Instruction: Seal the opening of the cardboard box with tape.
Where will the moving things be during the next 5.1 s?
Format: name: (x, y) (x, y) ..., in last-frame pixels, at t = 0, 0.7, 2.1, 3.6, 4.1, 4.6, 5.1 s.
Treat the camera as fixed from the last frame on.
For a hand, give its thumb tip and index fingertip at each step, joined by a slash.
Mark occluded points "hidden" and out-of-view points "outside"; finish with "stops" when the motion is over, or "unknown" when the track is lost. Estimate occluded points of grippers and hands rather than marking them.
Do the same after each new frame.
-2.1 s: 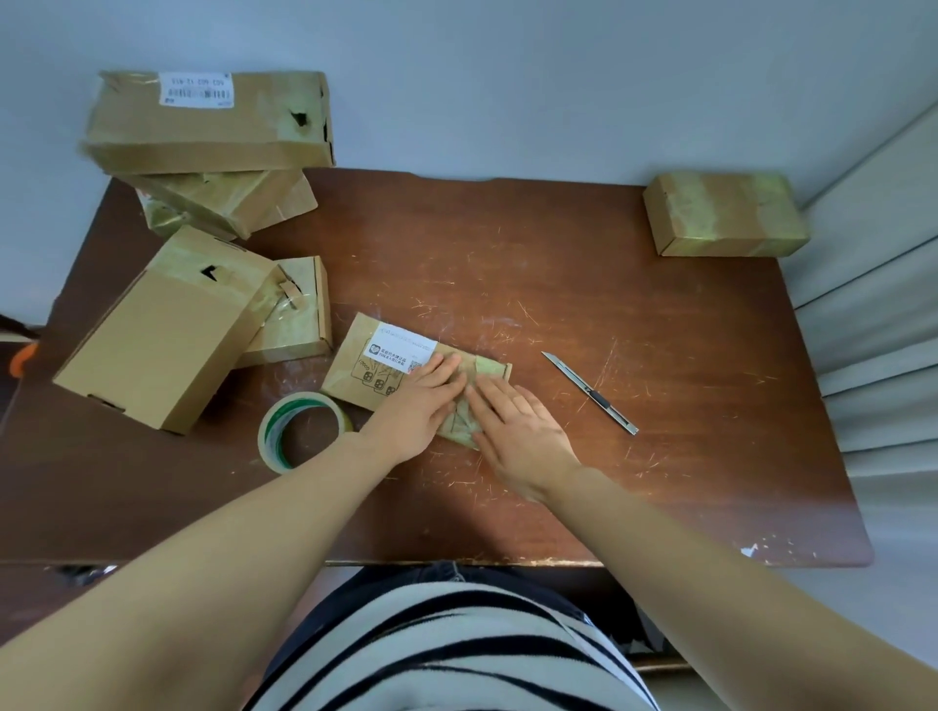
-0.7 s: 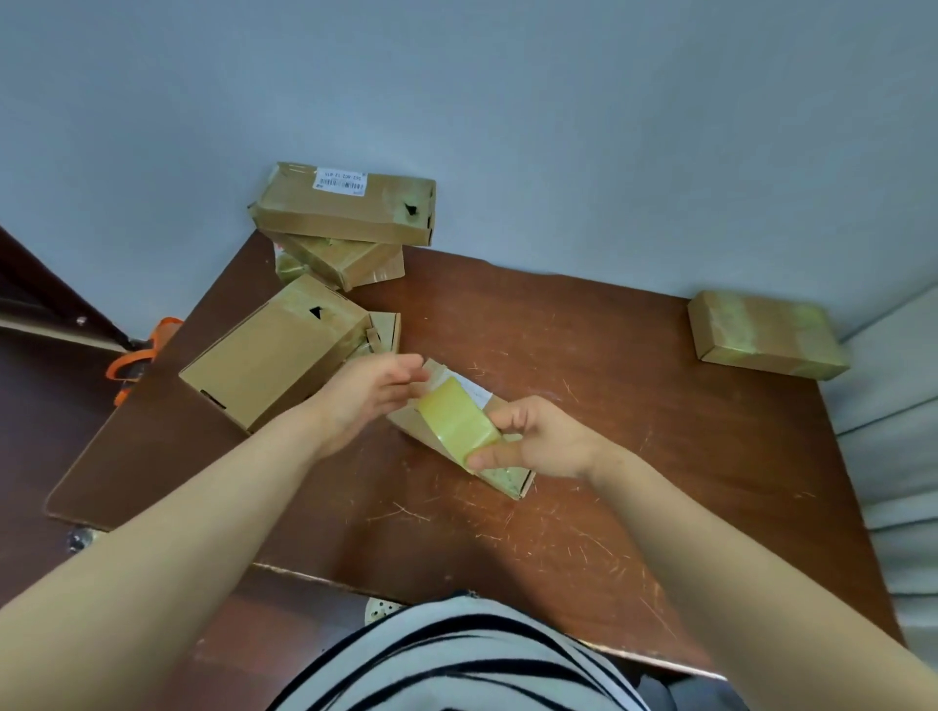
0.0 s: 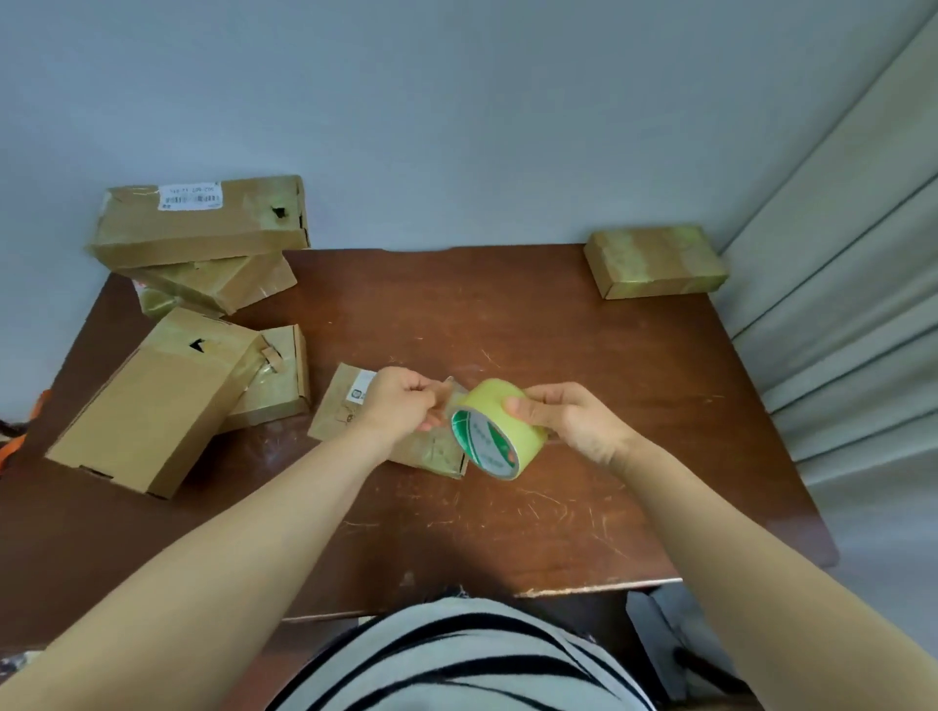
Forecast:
yellowish packing tape roll: (497, 430) (636, 497) (672, 486) stops
metal utility knife: (559, 428) (559, 428) (559, 428) (563, 497) (556, 523) (569, 398) (552, 407)
cut strip of clear tape: hidden hidden hidden hidden (522, 491) (493, 466) (472, 460)
left hand: (442, 385)/(447, 395) (506, 400)/(509, 418) (501, 463)/(499, 466) (499, 460)/(497, 475) (497, 458)/(498, 472) (471, 446)/(468, 464) (450, 439)/(450, 439)
right hand: (499, 404)/(494, 425) (626, 453)/(640, 487) (532, 521)/(557, 468) (573, 507)/(571, 513) (569, 539)/(567, 538) (585, 440)/(583, 388) (498, 436)/(473, 452)

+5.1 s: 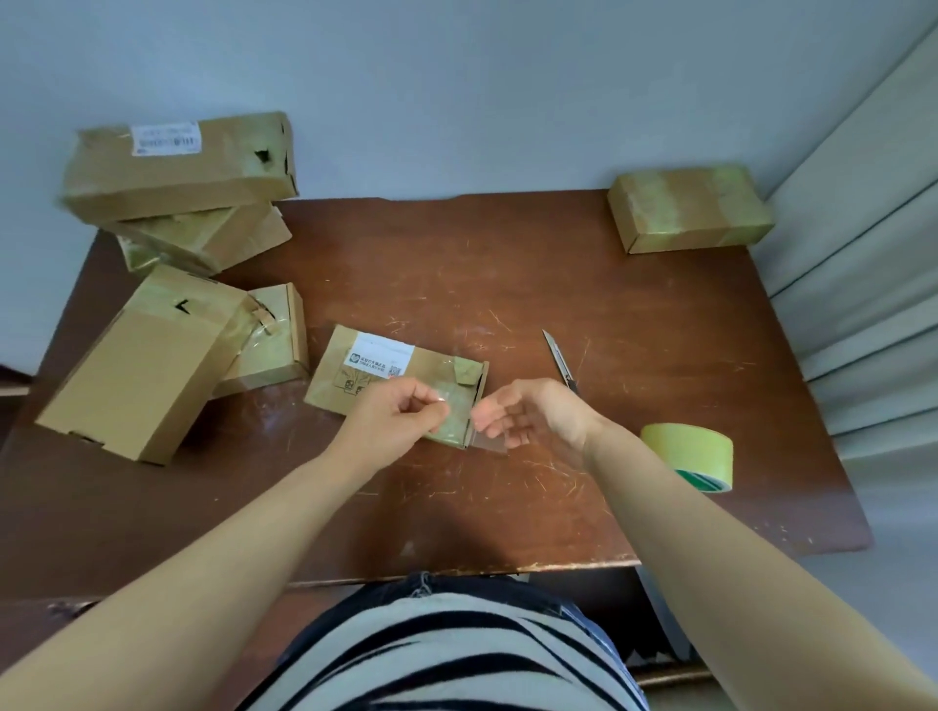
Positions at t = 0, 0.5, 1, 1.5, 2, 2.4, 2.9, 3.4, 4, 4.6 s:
cut strip of clear tape: (469, 430) (464, 425) (450, 436) (437, 453) (454, 449) (487, 416) (443, 429) stops
left hand: (445, 407)/(445, 408) (442, 413)/(438, 404) (426, 443)/(417, 430) (409, 451)/(408, 439) (428, 410)/(421, 389) (448, 414)/(432, 396) (447, 415)/(429, 396) (444, 413)/(431, 395) (432, 474)/(451, 394) (425, 470)/(445, 383)
right hand: (496, 405)/(470, 422) (479, 424)/(477, 425) (467, 428)/(472, 432) (456, 446)/(458, 447) (484, 448)/(480, 450) (496, 437)/(494, 437) (453, 432)/(455, 441) (453, 430)/(449, 444) (454, 433)/(446, 446) (446, 438)/(451, 445)

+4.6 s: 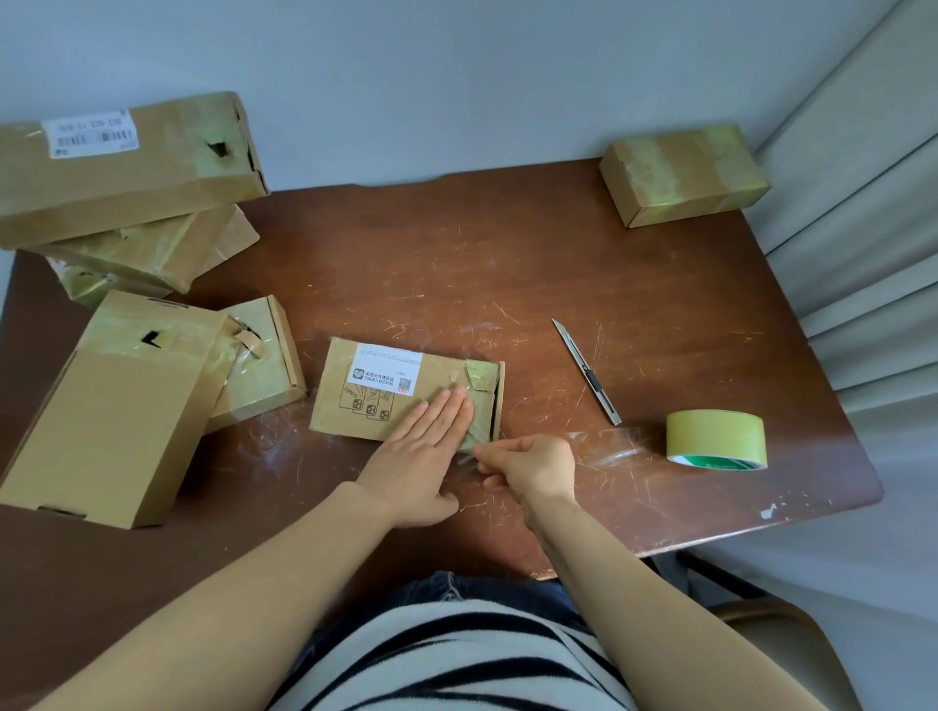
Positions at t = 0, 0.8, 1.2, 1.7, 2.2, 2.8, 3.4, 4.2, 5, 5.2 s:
yellowish packing tape roll: (715, 440) (715, 440) (715, 440) (715, 440) (715, 440) (715, 440) (715, 440) (733, 453) (701, 496) (694, 496)
left hand: (453, 487)/(465, 393) (436, 431)/(450, 386) (441, 442)/(442, 385) (466, 458)/(462, 410) (466, 455)/(466, 424) (444, 457)/(454, 429) (466, 443)/(477, 412) (496, 414)/(519, 393) (574, 453)/(566, 472) (592, 451)/(582, 491)
right hand: (473, 452)/(480, 459) (459, 441)/(459, 408) (483, 467)/(460, 396) (492, 475)/(487, 387) (494, 476)/(491, 387) (493, 476)/(484, 386) (606, 392)/(635, 378) (672, 448)/(687, 432) (653, 437)/(639, 432) (649, 439)/(630, 426)

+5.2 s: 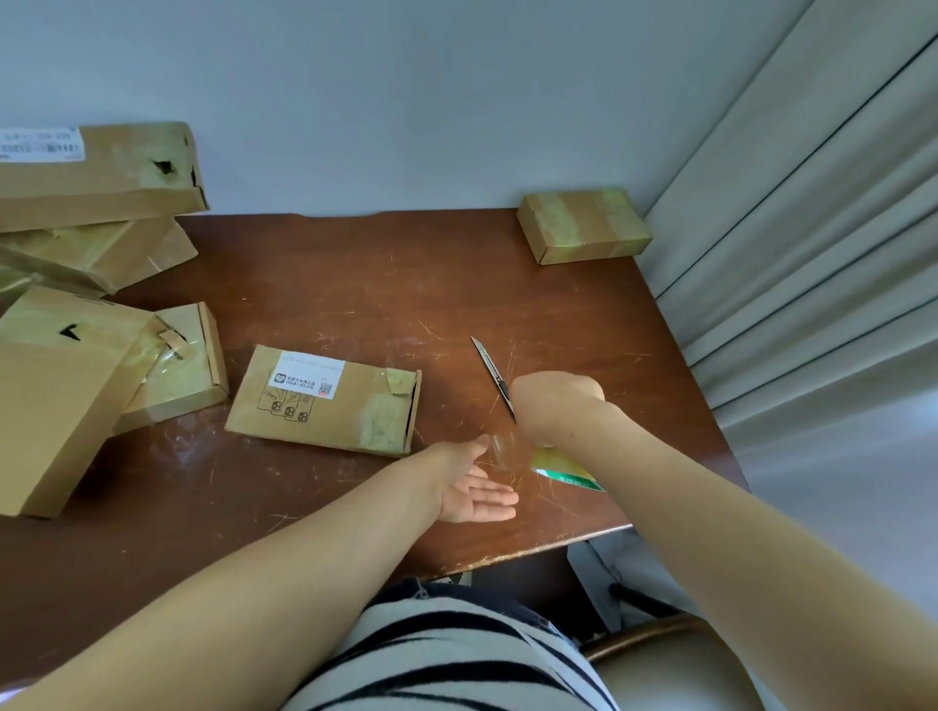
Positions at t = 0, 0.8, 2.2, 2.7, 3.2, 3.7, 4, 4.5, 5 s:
yellowish packing tape roll: (567, 466) (589, 440) (605, 479) (592, 448) stops
metal utility knife: (495, 377) (495, 377) (495, 377) (495, 377) (493, 362) (507, 416) (519, 461) (494, 488) (516, 362)
cut strip of clear tape: hidden hidden hidden hidden hidden hidden hidden (458, 412) (424, 388)
left hand: (495, 444)/(490, 487) (479, 404)/(475, 408) (455, 436)/(454, 426) (441, 423)/(450, 429) (465, 428)/(456, 427) (449, 425)/(456, 427) (454, 418)/(462, 425) (439, 398)/(451, 408) (401, 368)/(403, 375)
right hand: (538, 426)/(525, 418) (517, 404)/(539, 414) (567, 436)/(573, 431) (508, 489)/(508, 440) (507, 393)/(508, 366) (504, 424)/(498, 445) (524, 474)/(514, 478) (503, 505)/(497, 519) (523, 398)/(525, 379)

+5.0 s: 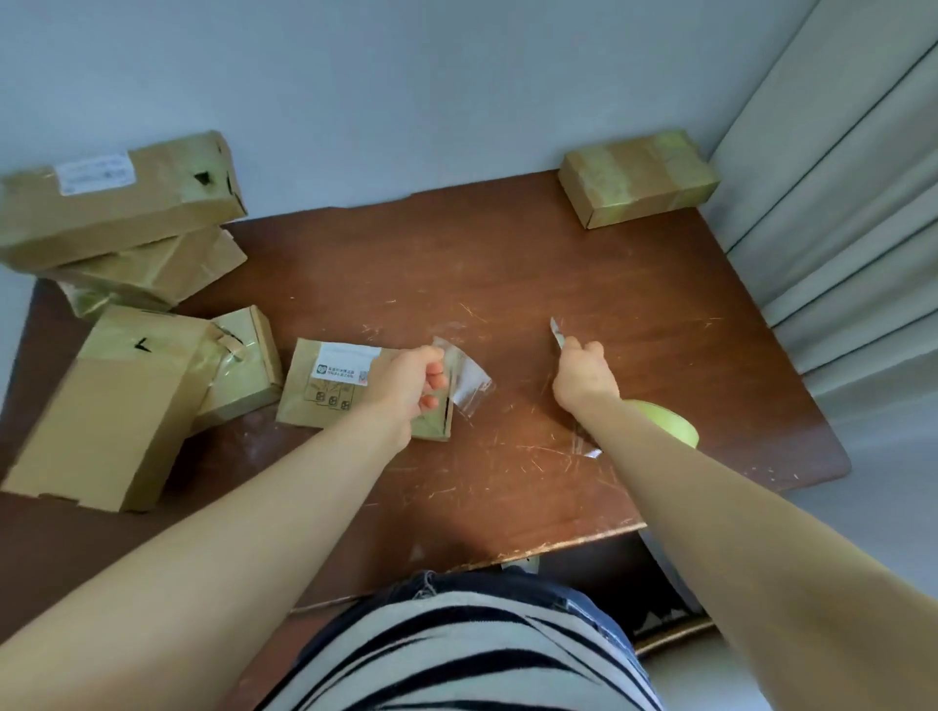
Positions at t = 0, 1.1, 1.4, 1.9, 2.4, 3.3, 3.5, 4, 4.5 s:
cut strip of clear tape: (463, 375) (426, 347) (427, 349) (428, 359) (434, 366) (442, 362) (437, 364) (438, 365) (430, 366)
left hand: (438, 356)/(440, 363) (403, 343)/(404, 339) (404, 351)/(404, 343) (409, 356)/(412, 351) (411, 356)/(403, 361) (436, 368)/(435, 335) (432, 370)/(426, 337) (433, 372)/(423, 334) (426, 369)/(424, 332)
right hand: (572, 375)/(573, 355) (445, 354)/(451, 356) (449, 356)/(453, 361) (452, 361)/(453, 370) (450, 369)/(471, 351) (445, 362)/(471, 354) (445, 360)/(452, 367) (443, 367)/(455, 377) (445, 356)/(442, 351)

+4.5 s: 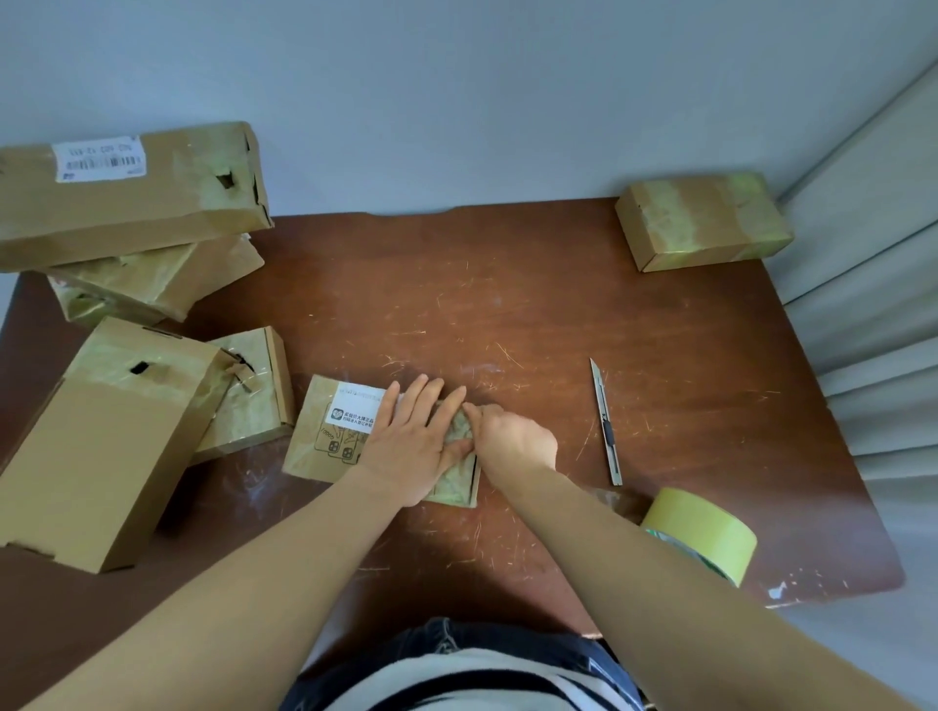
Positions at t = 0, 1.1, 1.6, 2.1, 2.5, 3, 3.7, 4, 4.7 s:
yellowish packing tape roll: (699, 537) (699, 537) (699, 537) (699, 537) (693, 560) (735, 560) (720, 596) (737, 597) (623, 563)
flat cardboard box with QR label: (383, 440) (382, 438) (377, 452) (376, 462) (392, 457) stops
left hand: (468, 437)/(460, 376) (460, 417)/(477, 376) (460, 442)/(469, 389) (484, 551)/(482, 417) (501, 485)/(510, 418) (513, 478)/(528, 430) (524, 481)/(527, 439) (582, 501)/(578, 525) (475, 432)/(475, 464)
right hand: (482, 408)/(477, 397) (488, 438)/(501, 384) (476, 449)/(496, 408) (521, 457)/(521, 421) (626, 494)/(662, 486) (679, 551)/(697, 552) (668, 507)/(663, 519) (641, 497)/(656, 502) (566, 482)/(547, 449)

